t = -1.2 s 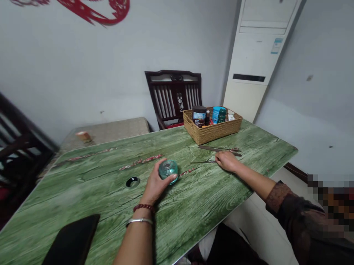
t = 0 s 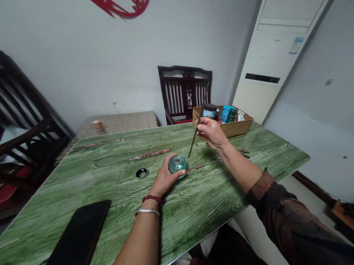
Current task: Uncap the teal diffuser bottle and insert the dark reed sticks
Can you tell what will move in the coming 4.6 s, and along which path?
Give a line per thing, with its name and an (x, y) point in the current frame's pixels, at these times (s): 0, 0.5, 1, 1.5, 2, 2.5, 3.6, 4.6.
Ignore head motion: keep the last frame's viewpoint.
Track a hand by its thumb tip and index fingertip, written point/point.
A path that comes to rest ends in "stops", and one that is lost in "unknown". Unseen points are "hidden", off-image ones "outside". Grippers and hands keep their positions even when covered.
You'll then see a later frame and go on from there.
dark reed stick: (196, 131) (178, 137) (168, 138) stops
dark reed stick: hidden hidden hidden hidden (227, 156) (212, 120) (170, 136) (170, 136)
right hand: (196, 128)/(197, 126) (177, 146)/(177, 144) (229, 152)/(225, 151) (230, 154)/(228, 153) (231, 155)/(230, 156) (206, 130)/(208, 129) (231, 151)/(227, 148) (229, 155)/(229, 155)

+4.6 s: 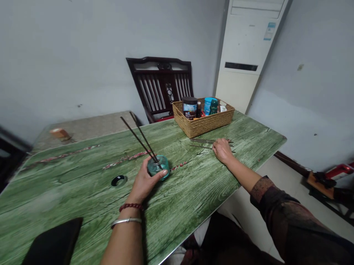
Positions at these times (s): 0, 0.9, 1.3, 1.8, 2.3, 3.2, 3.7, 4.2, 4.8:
dark reed stick: (212, 148) (155, 127) (150, 139) hidden hidden hidden hidden hidden hidden
dark reed stick: hidden hidden hidden hidden (210, 149) (150, 129) (135, 142) stops
right hand: (214, 148)/(214, 148) (151, 136)/(156, 137) (166, 151)/(164, 150) (217, 146)/(212, 143) (212, 147)/(212, 148) (148, 138)/(154, 140) (195, 146)/(193, 146) (218, 144)/(214, 142) (213, 147)/(213, 147)

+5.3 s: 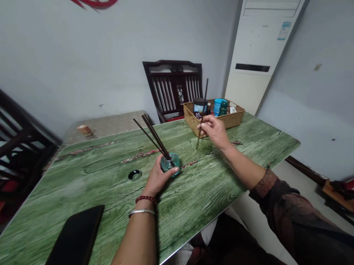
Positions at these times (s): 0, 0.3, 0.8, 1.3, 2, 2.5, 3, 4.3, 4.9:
teal glass diffuser bottle: (171, 164) (171, 164) (170, 165) (170, 164) (171, 165) (171, 165) (169, 167) (166, 138) (166, 138)
dark reed stick: (202, 115) (171, 120) (161, 134) hidden hidden hidden hidden hidden hidden
dark reed stick: hidden (223, 141) (223, 141) (221, 141) (207, 133) (171, 123) (159, 138) hidden hidden
left hand: (179, 167)/(169, 156) (178, 168)/(170, 156) (179, 167)/(169, 155) (178, 166)/(169, 156) (178, 167)/(169, 156) (179, 168)/(169, 156) (179, 169)/(169, 155) (164, 138)/(152, 132) (153, 161)/(140, 145)
right hand: (201, 124)/(200, 123) (169, 128)/(171, 127) (168, 147)/(167, 146) (217, 142)/(217, 139) (211, 136)/(209, 136) (172, 125)/(175, 124) (167, 151)/(168, 150) (184, 153)/(183, 151) (191, 135)/(187, 121)

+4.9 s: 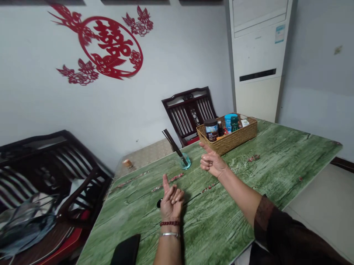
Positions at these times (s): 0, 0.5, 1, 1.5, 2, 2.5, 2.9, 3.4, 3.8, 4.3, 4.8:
teal glass diffuser bottle: (185, 163) (185, 163) (184, 162) (195, 186) (200, 189) (201, 188) (200, 189) (190, 192) stops
round black and silver bottle cap: (159, 204) (159, 204) (159, 204) (159, 204) (159, 204) (159, 204) (165, 195) (173, 184) (185, 185) stops
bunch of dark reed sticks: (174, 146) (174, 146) (173, 144) (181, 162) (198, 145) (239, 162) (238, 166) stops
left hand: (176, 188)/(164, 174) (175, 187)/(167, 176) (190, 156)/(181, 151) (202, 189)/(193, 176) (206, 196)/(196, 179) (207, 197)/(198, 179) (180, 194)/(174, 184) (177, 184)/(171, 181) (189, 189)/(182, 184) (186, 191)/(185, 179) (189, 190)/(180, 178)
right hand: (203, 160)/(198, 147) (207, 171)/(203, 161) (202, 165)/(200, 165) (187, 175)/(187, 166) (189, 155)/(191, 159) (236, 166)/(237, 164) (224, 172)/(222, 165) (190, 205)/(190, 184) (187, 206)/(188, 186) stops

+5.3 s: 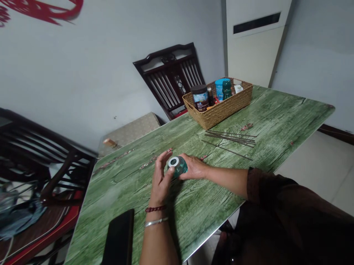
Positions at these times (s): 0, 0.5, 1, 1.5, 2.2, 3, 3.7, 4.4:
left hand: (176, 166)/(169, 152) (177, 166)/(169, 152) (179, 164)/(171, 156) (140, 193)/(149, 200) (165, 193)/(161, 206) (175, 166)/(172, 152) (176, 166)/(173, 154) (149, 166)/(156, 154)
right hand: (178, 178)/(177, 160) (178, 178)/(177, 161) (179, 177)/(177, 161) (190, 135)/(199, 144) (203, 166)/(216, 169) (175, 179)/(176, 160) stops

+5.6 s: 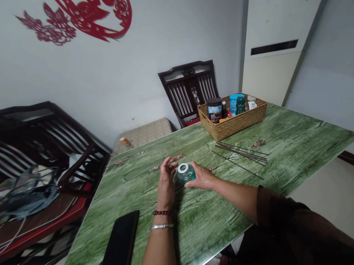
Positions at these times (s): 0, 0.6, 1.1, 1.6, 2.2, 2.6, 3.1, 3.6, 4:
teal glass diffuser bottle: (186, 174) (186, 174) (187, 174) (187, 173) (192, 169) stops
round black and silver bottle cap: (183, 168) (171, 167) (159, 179) (159, 183) stops
dark reed stick: (237, 165) (237, 165) (237, 165) (237, 165) (229, 161) (207, 131) (189, 140) (185, 143) (185, 143)
left hand: (163, 169)/(171, 158) (178, 170)/(166, 165) (160, 183)/(158, 175) (193, 179)/(181, 160) (199, 172)/(189, 158) (201, 172)/(192, 158) stops
right hand: (184, 188)/(186, 166) (185, 188)/(186, 166) (185, 187)/(186, 166) (191, 181)/(188, 159) (234, 160)/(235, 162) (205, 136)/(208, 134) (185, 150)/(191, 148) (236, 149)/(233, 147) (237, 154)/(236, 151)

